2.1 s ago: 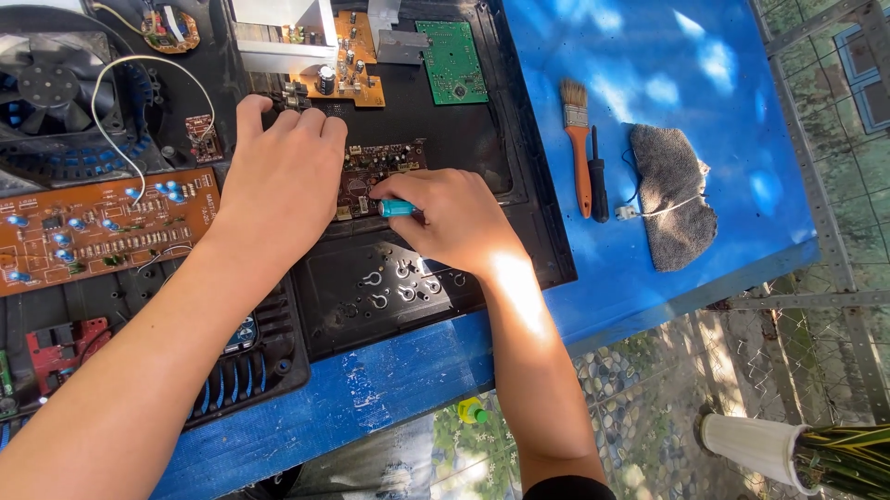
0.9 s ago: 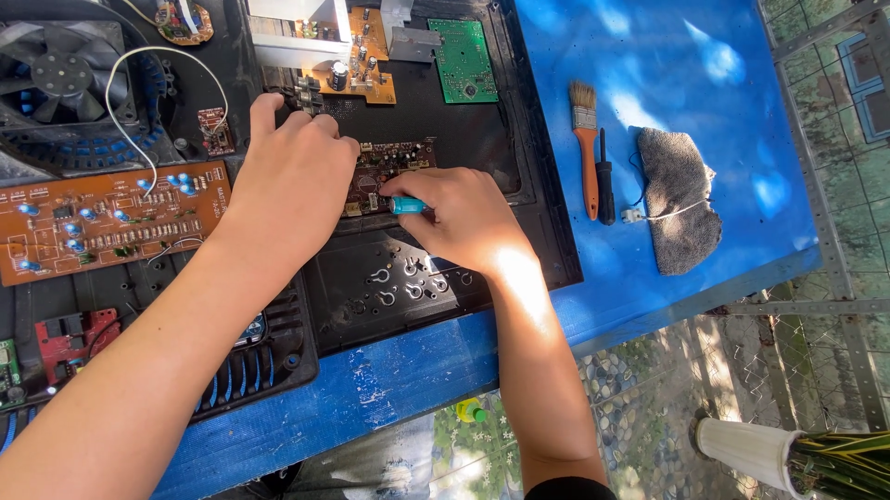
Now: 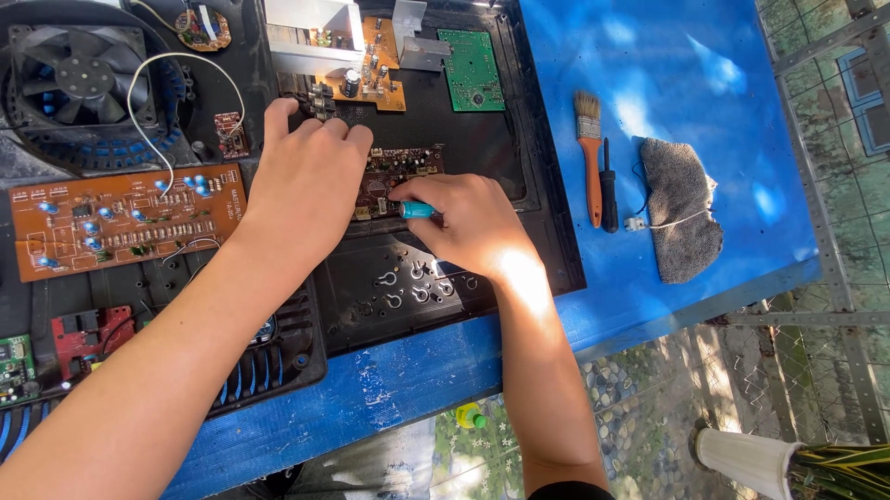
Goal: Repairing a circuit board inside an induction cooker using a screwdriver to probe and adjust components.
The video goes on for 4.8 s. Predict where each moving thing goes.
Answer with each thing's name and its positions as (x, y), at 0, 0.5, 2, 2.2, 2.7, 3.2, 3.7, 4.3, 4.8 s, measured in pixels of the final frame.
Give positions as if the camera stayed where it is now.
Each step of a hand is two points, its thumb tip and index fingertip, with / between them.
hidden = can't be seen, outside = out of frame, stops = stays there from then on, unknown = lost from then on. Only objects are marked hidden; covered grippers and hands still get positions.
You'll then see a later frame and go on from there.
teal screwdriver: (419, 210) (418, 209) (418, 209) (419, 210) (419, 209) (532, 185) (454, 179) (409, 195) (399, 195)
left hand: (340, 165)/(355, 151) (345, 156)/(350, 154) (319, 165)/(350, 165) (321, 165)/(348, 162) (325, 163)/(351, 154) (307, 181)/(347, 170) (325, 190)/(331, 203) (350, 202)/(337, 211) (375, 211)/(350, 207)
right hand: (416, 211)/(397, 203) (417, 211)/(396, 203) (419, 217)/(393, 198) (421, 218)/(394, 197) (418, 216)/(392, 200) (533, 182)/(522, 168) (460, 166)/(511, 132) (415, 186)/(428, 147) (406, 202)/(426, 170)

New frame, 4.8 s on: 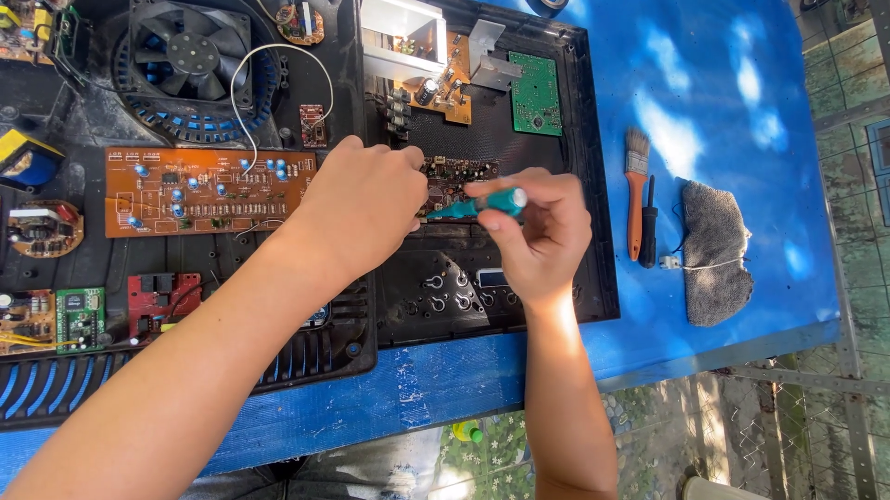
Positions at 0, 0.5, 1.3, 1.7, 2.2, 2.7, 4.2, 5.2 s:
teal screwdriver: (477, 206) (508, 194) (494, 196) (493, 193) (490, 202) (490, 196) (488, 196) (492, 190)
right hand: (484, 213)/(505, 186) (522, 191)/(546, 179) (499, 196)/(524, 183) (510, 191)/(509, 172) (486, 205)/(510, 187) (501, 195)/(504, 174) (496, 201)/(505, 175) (508, 195)/(528, 147)

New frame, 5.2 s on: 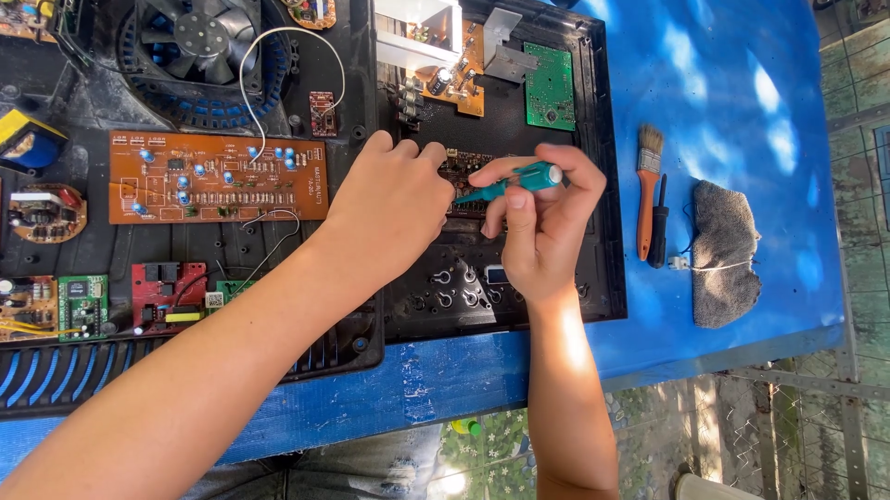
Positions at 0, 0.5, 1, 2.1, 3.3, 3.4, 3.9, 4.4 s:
teal screwdriver: (508, 186) (498, 196) (500, 196) (503, 191) (492, 202) (493, 203) (500, 197) (507, 187)
right hand: (524, 191)/(547, 142) (501, 199)/(527, 161) (507, 197)/(521, 154) (516, 191)/(548, 139) (494, 198)/(521, 166) (494, 190)/(528, 156) (501, 184)/(536, 153) (520, 179)/(548, 140)

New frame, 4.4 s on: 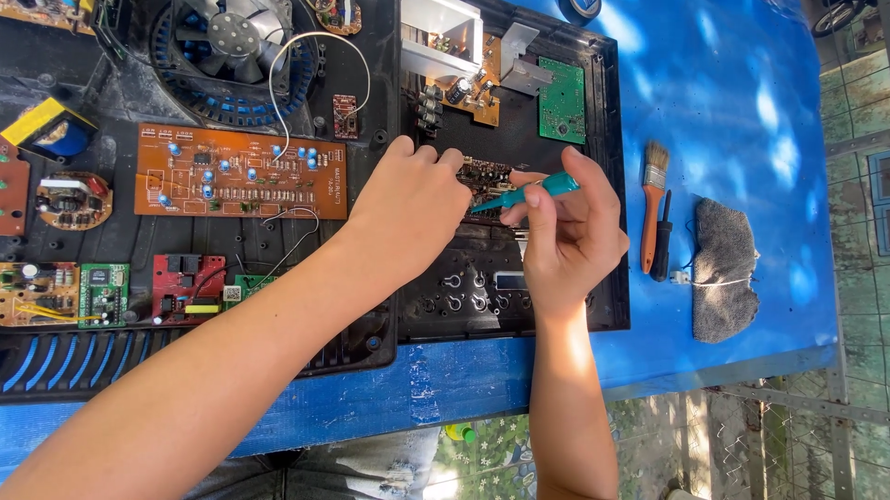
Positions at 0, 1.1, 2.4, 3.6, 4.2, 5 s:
right hand: (538, 188)/(567, 152) (507, 200)/(549, 170) (534, 194)/(566, 145) (537, 202)/(573, 135) (515, 200)/(551, 186) (512, 200)/(552, 190)

